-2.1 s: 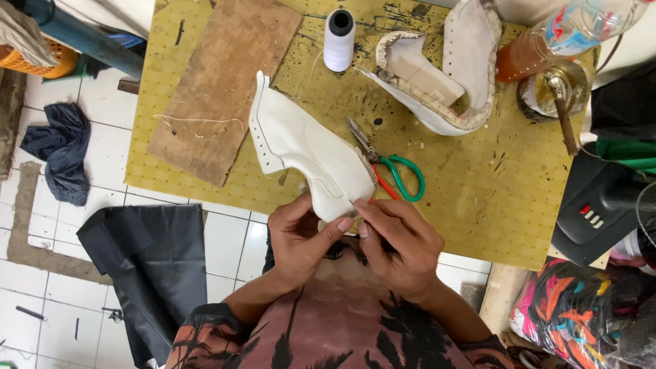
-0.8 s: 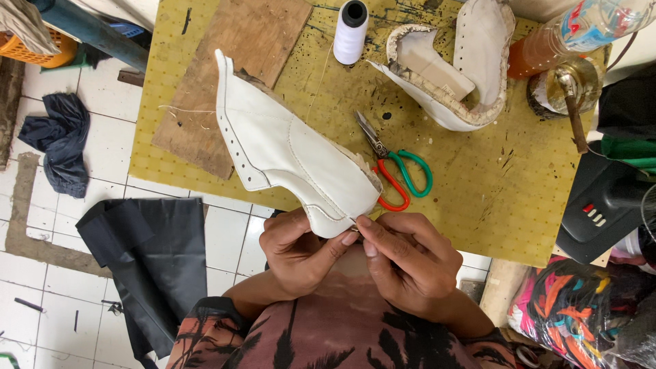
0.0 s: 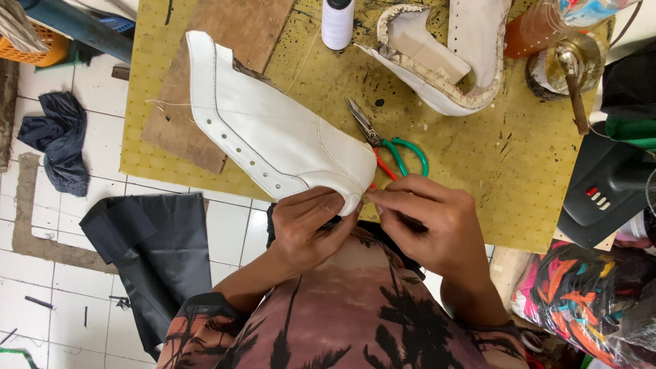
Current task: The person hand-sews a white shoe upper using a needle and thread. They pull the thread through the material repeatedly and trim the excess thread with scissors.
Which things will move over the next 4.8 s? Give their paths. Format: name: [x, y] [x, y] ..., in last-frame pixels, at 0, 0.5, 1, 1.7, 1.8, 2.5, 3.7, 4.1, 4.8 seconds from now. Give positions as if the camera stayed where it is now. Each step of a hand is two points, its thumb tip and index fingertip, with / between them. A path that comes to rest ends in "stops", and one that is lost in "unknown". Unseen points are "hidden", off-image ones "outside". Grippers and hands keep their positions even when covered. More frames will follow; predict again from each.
white leather shoe upper: [279, 131] [298, 134] [324, 132] [326, 136] [327, 135] [326, 134] [327, 144] [320, 146] [317, 160]
dark-handled sewing awl: [408, 219] [397, 197] [394, 180] [375, 173] [375, 172] [375, 171] hidden [392, 203] [398, 204]
white sewing thread: [305, 59] [305, 59] [305, 59] [268, 166] [267, 165] [336, 162] [375, 163] [378, 163] [380, 176]
left hand: [358, 202]/[347, 206] [359, 194]/[357, 193] [350, 175]/[353, 174] [342, 161]/[349, 173] [344, 162]/[348, 172] [328, 163]/[336, 169] [347, 170]/[352, 175] [319, 174]/[328, 171] [317, 175]/[322, 169]
right hand: [379, 201]/[367, 198] [374, 188]/[369, 192] [382, 177]/[372, 175] [379, 175]/[378, 174] [380, 175]/[379, 175] [379, 174]/[380, 176] [381, 171]/[377, 177] [386, 175]/[379, 179] [389, 182]/[382, 181]

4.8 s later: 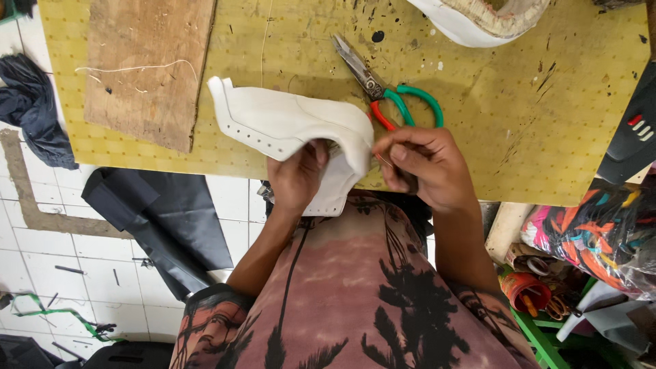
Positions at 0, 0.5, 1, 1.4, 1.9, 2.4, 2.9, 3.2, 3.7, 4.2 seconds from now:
white leather shoe upper: [302, 123] [307, 111] [304, 117] [296, 117] [291, 120] [284, 128] [291, 124] [290, 122] [288, 129] [280, 129]
dark-handled sewing awl: [404, 178] [411, 161] [427, 180] [439, 196] [401, 172] [415, 174] [430, 177] [416, 178] [393, 179] [371, 181]
white sewing thread: [379, 158] [376, 147] [368, 143] [361, 149] [350, 159] [360, 167] [371, 177] [401, 187] [361, 175] [373, 128]
left hand: [305, 141]/[309, 134] [357, 155]/[337, 170] [356, 161]/[341, 168] [328, 163]/[326, 161] [326, 171]/[323, 163] [340, 166]/[328, 173] [336, 166]/[327, 167] [329, 171]/[326, 168] [317, 176]/[316, 173] [300, 188]/[308, 163]
right hand: [392, 152]/[383, 150] [390, 141]/[391, 106] [371, 134]/[363, 102] [408, 232]/[419, 215] [365, 156]/[352, 155] [361, 145]/[357, 155] [414, 195]/[409, 193] [482, 228]/[477, 224] [481, 189]/[476, 189] [326, 161]/[319, 154]

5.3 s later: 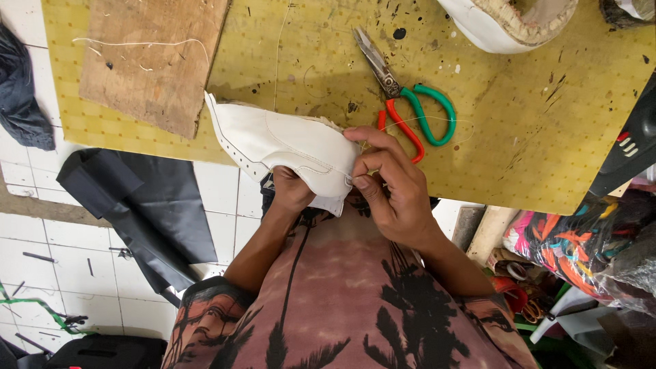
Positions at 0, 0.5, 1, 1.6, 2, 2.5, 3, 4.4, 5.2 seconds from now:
white leather shoe upper: [290, 146] [290, 134] [288, 146] [284, 148] [293, 147] [307, 159] [300, 160] [271, 164] [274, 166]
dark-handled sewing awl: [381, 184] [385, 177] hidden hidden hidden [407, 214] [401, 221] [407, 218] [402, 216]
white sewing thread: [351, 180] [353, 166] [348, 183] [344, 182] [396, 145] stops
left hand: [321, 169]/[317, 151] [264, 140]/[271, 160] [281, 145]/[293, 145] [295, 146]/[299, 138] [310, 157]/[308, 142] [326, 186]/[317, 168] [327, 196]/[316, 173] [311, 206]/[303, 194] [325, 212]/[337, 201]
right hand: [359, 170]/[354, 177] [363, 159]/[358, 167] [354, 175]/[350, 181] [350, 173]/[345, 179] [394, 151]/[396, 114] [377, 222]/[360, 190] [372, 221]/[356, 207] [375, 221]/[354, 205] [379, 200]/[365, 200]

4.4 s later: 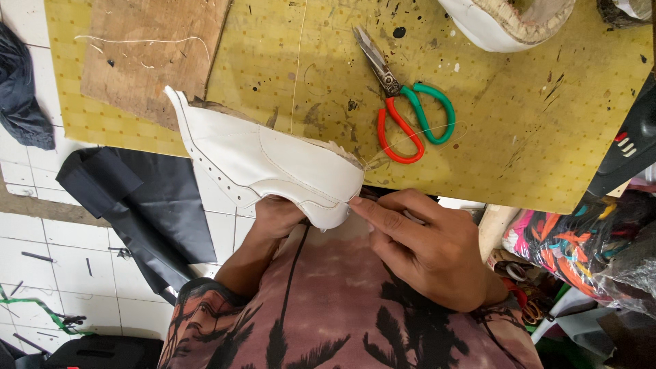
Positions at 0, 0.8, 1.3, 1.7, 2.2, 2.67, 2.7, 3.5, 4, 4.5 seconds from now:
white leather shoe upper: [272, 164] [275, 166] [275, 167] [295, 142] [289, 141] [294, 128] stops
dark-handled sewing awl: [408, 215] [403, 213] [399, 204] [386, 175] [358, 164] [370, 164] [371, 164] [395, 164] hidden hidden
white sewing thread: [395, 145] [395, 145] [395, 145] [395, 145] [395, 145] [310, 163] [309, 163] [356, 153] [363, 165] [368, 154]
left hand: [311, 206]/[303, 194] [326, 212]/[337, 201] [319, 207]/[340, 197] [334, 169]/[330, 176] [325, 162]/[327, 154] [336, 160]/[338, 158] [336, 158]/[339, 155] [308, 158]/[319, 156] [351, 179]/[338, 188] [347, 172]/[314, 193]
right hand: [377, 219]/[356, 202] [380, 198]/[367, 197] [376, 195]/[372, 197] [373, 171]/[370, 169] [363, 165]/[374, 162] [359, 154]/[358, 161] [358, 154]/[359, 162] [364, 158]/[362, 163] [370, 170]/[360, 158] [368, 151]/[358, 114]

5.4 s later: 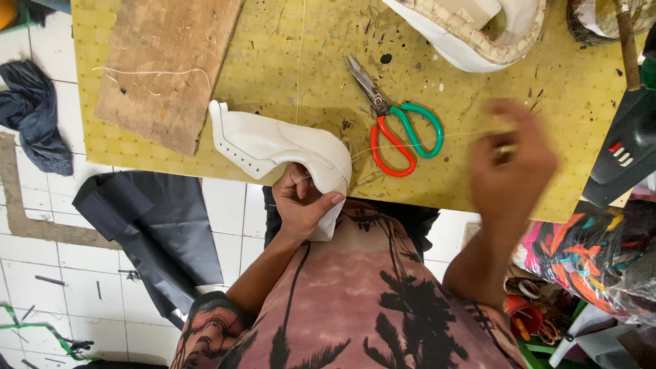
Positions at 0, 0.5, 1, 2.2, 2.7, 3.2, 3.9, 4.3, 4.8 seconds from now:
white leather shoe upper: [289, 147] [287, 144] [295, 138] [324, 169] [326, 170] [326, 169] [310, 163] [306, 168] [306, 168]
dark-handled sewing awl: [502, 155] [379, 183] [388, 174] [410, 223] [406, 228] [408, 219] [424, 193] [360, 212] [358, 210]
white sewing thread: [420, 141] [352, 167] [356, 158] [369, 226] [365, 228] [365, 222] [396, 141] stops
left hand: [339, 192]/[300, 198] [336, 184]/[307, 178] [337, 172]/[340, 173] [349, 214]/[346, 200] [338, 217]/[336, 201] [340, 206]/[340, 195] [345, 221]/[337, 213] [345, 228]/[335, 219] [348, 230]/[339, 219]
right hand: [489, 140]/[485, 115] [349, 171]/[348, 164] [367, 159]/[358, 165] [377, 218]/[370, 226] [370, 228]/[367, 235] [374, 210]/[372, 220] [403, 190]/[407, 161] [383, 228]/[367, 207] [379, 222]/[364, 205]

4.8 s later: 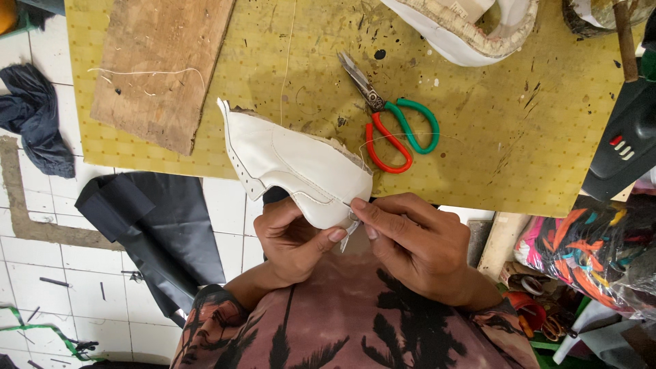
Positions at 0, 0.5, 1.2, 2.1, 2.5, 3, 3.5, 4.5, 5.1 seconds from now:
white leather shoe upper: [299, 167] [295, 167] [282, 171] [291, 158] [306, 143] [307, 140] [307, 137] [296, 143] [294, 145]
dark-handled sewing awl: [352, 208] [350, 208] [393, 225] [402, 200] [390, 177] [372, 171] [368, 167] [402, 169] [407, 197]
white sewing thread: [387, 136] [387, 136] [387, 136] [387, 136] [387, 136] [394, 138] [395, 137] [364, 169] [356, 186]
left hand: [342, 228]/[333, 217] [342, 227]/[331, 218] [357, 221]/[339, 220] [361, 206]/[357, 199] [340, 178]/[341, 182] [339, 166]/[344, 168] [352, 172]/[354, 175] [360, 185]/[338, 188] [344, 188]/[336, 169]
right hand: [373, 219]/[357, 203] [375, 219]/[357, 203] [389, 215]/[363, 202] [375, 195]/[369, 193] [374, 173]/[369, 174] [379, 170]/[379, 174] [376, 166]/[375, 171] [376, 167]/[369, 172] [371, 211]/[355, 164]

